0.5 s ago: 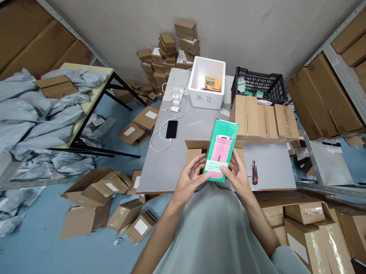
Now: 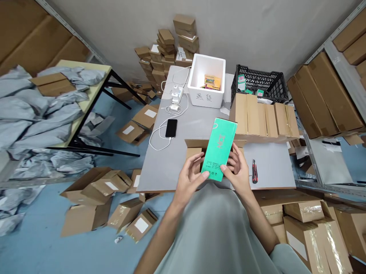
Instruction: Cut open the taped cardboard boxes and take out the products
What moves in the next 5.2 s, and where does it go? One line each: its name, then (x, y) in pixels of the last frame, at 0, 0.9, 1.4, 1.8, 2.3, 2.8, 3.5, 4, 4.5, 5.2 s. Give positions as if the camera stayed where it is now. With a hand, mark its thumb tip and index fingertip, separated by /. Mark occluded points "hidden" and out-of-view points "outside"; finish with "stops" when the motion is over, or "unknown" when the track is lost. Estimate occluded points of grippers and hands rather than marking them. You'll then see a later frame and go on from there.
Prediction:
green product box with pink bottle picture: (220, 149) (216, 153) (221, 147) (220, 149) (224, 151) (222, 146) (237, 141) (257, 122) (257, 82) (256, 86)
left hand: (209, 172)/(203, 156) (206, 172)/(204, 158) (219, 171)/(207, 155) (212, 170)/(208, 155) (212, 170)/(209, 155) (216, 169)/(207, 154) (234, 154)/(229, 145) (266, 126)/(256, 122) unknown
right hand: (219, 165)/(230, 142) (218, 167)/(225, 153) (217, 164)/(231, 149) (222, 162)/(229, 151) (221, 162)/(231, 149) (219, 159)/(231, 145) (245, 153)/(245, 141) (275, 127)/(268, 122) (270, 81)/(267, 87) (265, 126)/(257, 128)

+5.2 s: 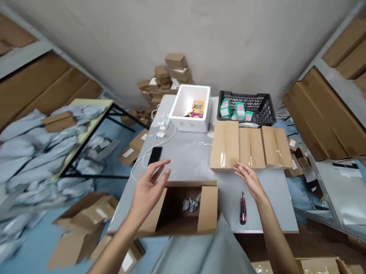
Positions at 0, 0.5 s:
open cardboard box with crumpled paper: (180, 209) (187, 206)
left hand: (170, 168)/(170, 163) (139, 227)/(145, 219)
right hand: (240, 165)/(236, 163) (219, 215)/(219, 208)

